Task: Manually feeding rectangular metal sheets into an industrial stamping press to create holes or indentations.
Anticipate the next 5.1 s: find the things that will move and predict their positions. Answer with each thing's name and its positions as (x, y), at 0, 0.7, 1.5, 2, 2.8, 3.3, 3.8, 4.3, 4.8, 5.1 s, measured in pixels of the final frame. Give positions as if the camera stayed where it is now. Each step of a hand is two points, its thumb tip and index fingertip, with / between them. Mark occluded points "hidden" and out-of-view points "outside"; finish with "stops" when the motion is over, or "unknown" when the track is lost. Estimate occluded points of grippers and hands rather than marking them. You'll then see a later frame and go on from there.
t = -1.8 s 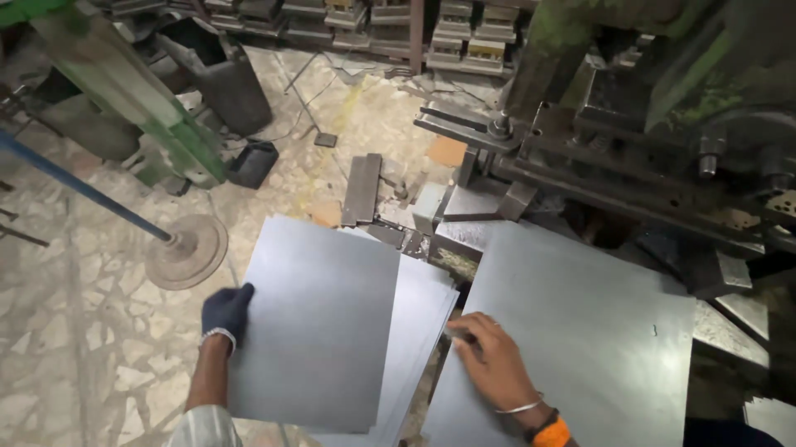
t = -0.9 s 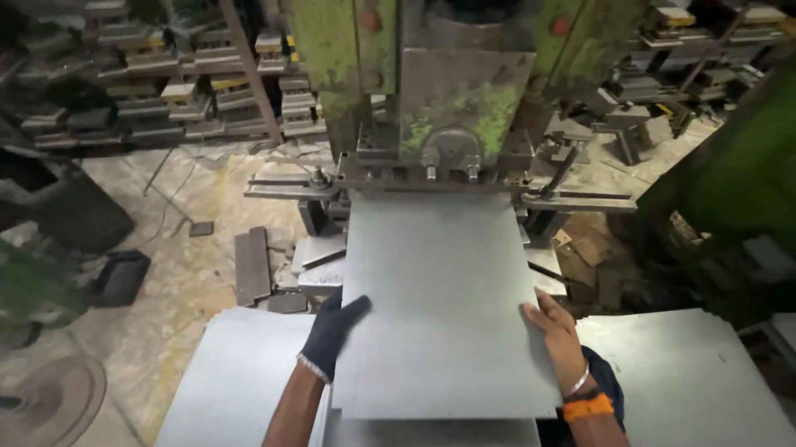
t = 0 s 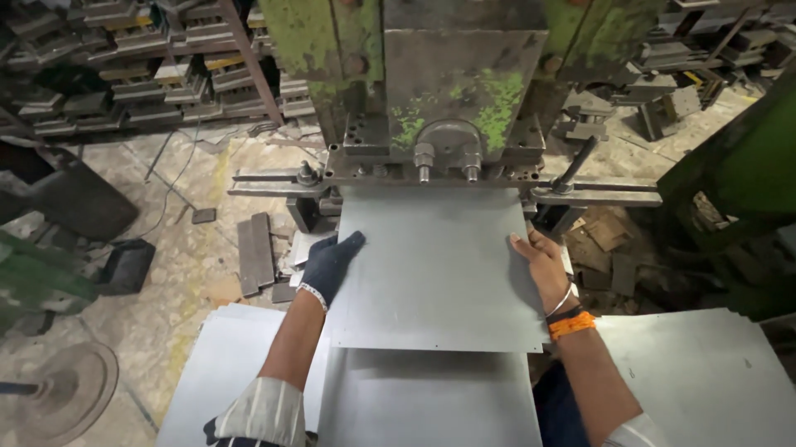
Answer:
grey metal sheet: (433, 248) (436, 264) (421, 388) stops
grey metal sheet: (236, 372) (236, 372) (236, 372) (236, 441) (226, 436) (184, 406) (413, 323) (442, 301) (432, 254) (431, 256)
dark blue work glove: (328, 264) (332, 272) (263, 382) (176, 414) (136, 431) (59, 434) (303, 356) (321, 315) (319, 275) (321, 276)
left hand: (363, 240)/(353, 240) (366, 248)/(355, 240) (278, 342)/(270, 334) (202, 376)/(188, 395) (160, 383)/(152, 418) (81, 385)/(93, 400) (338, 326)/(342, 315) (363, 285)/(360, 273) (354, 249)/(349, 247) (355, 248)/(349, 248)
right hand: (509, 238)/(510, 237) (517, 251)/(517, 237) (326, 366)/(323, 344) (275, 396)/(283, 375) (267, 408)/(260, 400) (287, 397)/(300, 377) (512, 316)/(504, 293) (534, 286)/(535, 268) (514, 239)/(517, 228) (515, 239)/(516, 230)

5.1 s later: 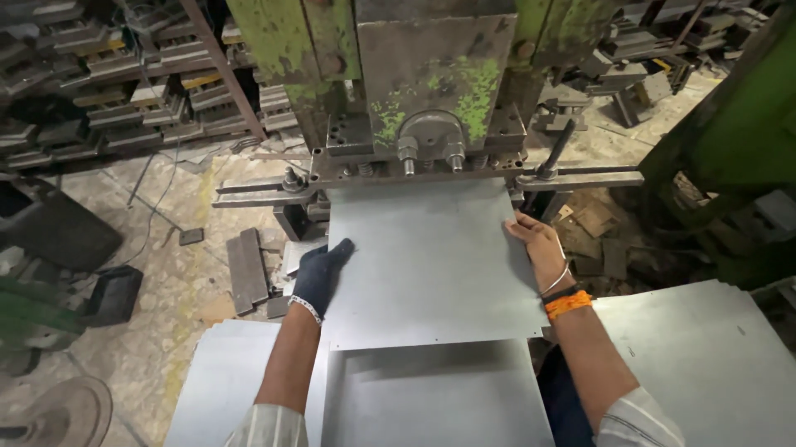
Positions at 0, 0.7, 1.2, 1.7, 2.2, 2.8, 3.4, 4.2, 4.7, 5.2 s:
grey metal sheet: (425, 248) (424, 250) (426, 254) (417, 352) stops
grey metal sheet: (230, 385) (230, 385) (230, 385) (230, 385) (230, 385) (230, 385) (230, 385) (230, 385) (230, 385) (243, 446)
dark blue work glove: (318, 276) (318, 274) (324, 279) (284, 377) (383, 356) (482, 271) (309, 235) (314, 243) (314, 234) (314, 234)
left hand: (350, 246)/(344, 247) (351, 243)/(344, 244) (357, 248)/(348, 245) (315, 341)/(299, 319) (374, 295)/(410, 301) (405, 385)/(385, 334) (300, 240)/(287, 231) (305, 246)/(304, 232) (321, 342)/(305, 326) (209, 400)/(163, 426)
right hand: (506, 225)/(506, 216) (503, 219)/(502, 214) (504, 233)/(503, 221) (505, 334)/(510, 306) (421, 262)/(416, 299) (507, 207)/(499, 219) (380, 305)/(379, 304) (388, 315)/(388, 296) (413, 336)/(418, 293) (273, 403)/(264, 370)

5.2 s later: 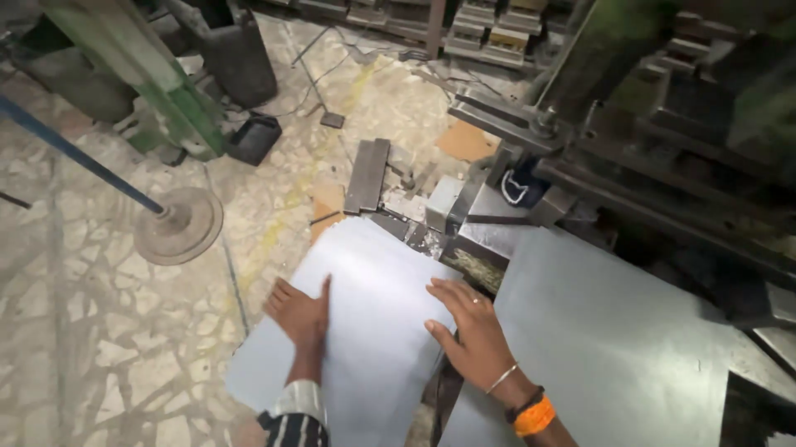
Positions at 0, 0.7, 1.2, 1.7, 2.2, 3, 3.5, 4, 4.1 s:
grey metal sheet: (348, 333) (416, 284) (704, 324) (737, 304) (706, 276) (735, 281) (739, 292) (689, 433) (698, 433)
left hand: (331, 276)/(285, 275) (322, 217)/(316, 239) (542, 280)/(529, 241) (569, 238)/(553, 227) (554, 215)/(543, 201) (553, 214)/(544, 204) (556, 216)/(545, 204) (490, 320)/(476, 292) (468, 290)/(436, 249)
right hand: (430, 323)/(429, 287) (490, 339)/(484, 313) (736, 354)/(724, 337) (742, 303)/(744, 295) (725, 284)/(731, 275) (727, 279)/(728, 275) (732, 287)/(743, 267) (692, 421)/(720, 388) (700, 414)/(754, 386)

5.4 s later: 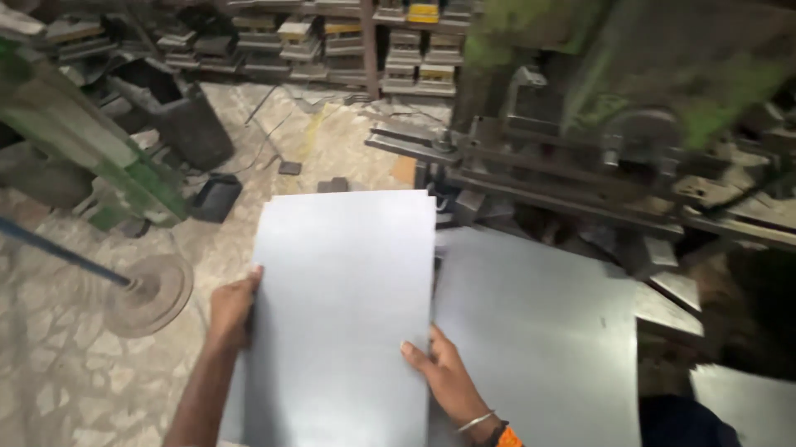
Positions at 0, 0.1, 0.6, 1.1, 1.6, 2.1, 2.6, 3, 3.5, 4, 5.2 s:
grey metal sheet: (342, 317) (392, 316) (571, 284) (563, 247) (562, 250) (556, 252) (541, 336) (516, 403) stops
grey metal sheet: hidden hidden (331, 319) (331, 319) (331, 319) (331, 319) (331, 319) (331, 319) (318, 370) (281, 337) (560, 262)
left hand: (255, 276)/(261, 298) (301, 277)/(303, 293) (493, 275)/(466, 248) (489, 227)/(476, 216) (488, 227)/(477, 219) (489, 226)/(478, 218) (461, 306)/(458, 315) (418, 296)/(400, 270) (286, 335)/(241, 339) (201, 290)/(198, 318) (471, 244)/(463, 227)
right hand: (412, 348)/(432, 326) (464, 345)/(487, 329) (664, 301)/(655, 285) (640, 255)/(640, 247) (639, 253)/(637, 246) (636, 251)/(635, 241) (635, 338)/(632, 331) (617, 336)/(638, 322) (373, 345)/(370, 332) (405, 339)/(395, 327) (636, 261)/(642, 254)

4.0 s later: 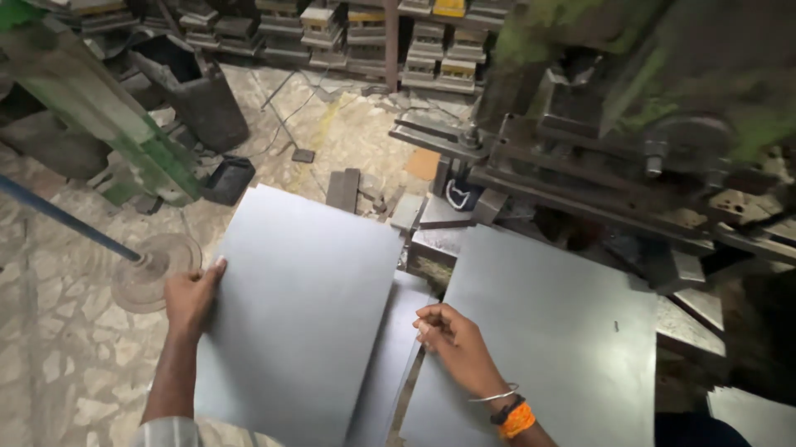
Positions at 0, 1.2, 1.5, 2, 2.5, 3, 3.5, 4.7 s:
grey metal sheet: (298, 317) (581, 261) (570, 242) (560, 242) (553, 246) (565, 279) (533, 349) (533, 349)
grey metal sheet: (392, 354) (392, 354) (392, 354) (392, 354) (392, 354) (392, 354) (392, 354) (300, 289)
left hand: (223, 264)/(218, 291) (498, 238)/(490, 220) (490, 220)/(483, 211) (495, 217)/(487, 208) (490, 218)/(483, 209) (488, 254)/(478, 241) (382, 274)/(378, 258) (209, 244)/(209, 269)
right hand: (426, 329)/(417, 317) (670, 268)/(676, 262) (655, 248)/(659, 241) (647, 254)/(653, 249) (643, 245)/(650, 237) (653, 300)/(662, 282) (596, 353)/(606, 334) (427, 315)/(412, 307)

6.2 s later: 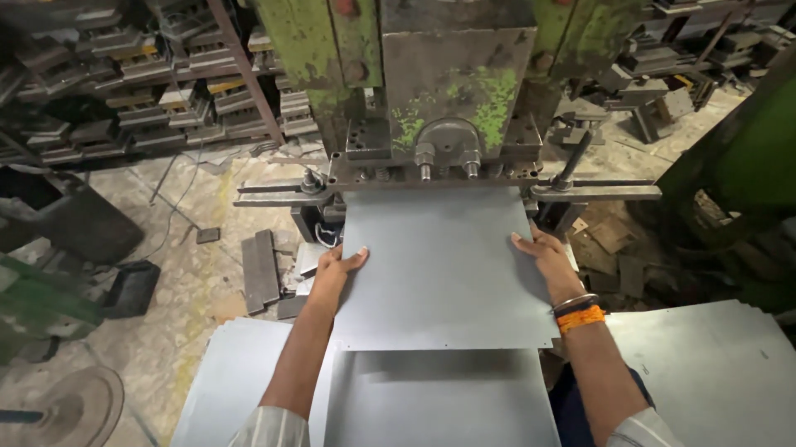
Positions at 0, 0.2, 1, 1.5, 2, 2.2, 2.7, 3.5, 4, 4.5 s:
grey metal sheet: (438, 255) (441, 256) (439, 265) (431, 354) (411, 373) stops
grey metal sheet: (234, 379) (234, 379) (234, 379) (234, 379) (234, 379) (234, 379) (216, 427) outside (431, 314) (455, 256)
left hand: (367, 251)/(361, 242) (368, 252)/(364, 244) (364, 257)/(360, 251) (349, 362)/(345, 345) (255, 341)/(253, 340) (246, 351)/(228, 346) (187, 395)/(172, 411) (117, 367)/(121, 381) (342, 303)/(344, 288) (378, 241)/(367, 229)
right hand: (504, 238)/(522, 247) (498, 241)/(519, 249) (507, 241)/(514, 236) (520, 358)/(528, 321) (461, 351)/(459, 329) (361, 366)/(352, 348) (328, 373)/(320, 366) (348, 386)/(341, 371) (538, 301)/(538, 291) (517, 238)/(524, 235)

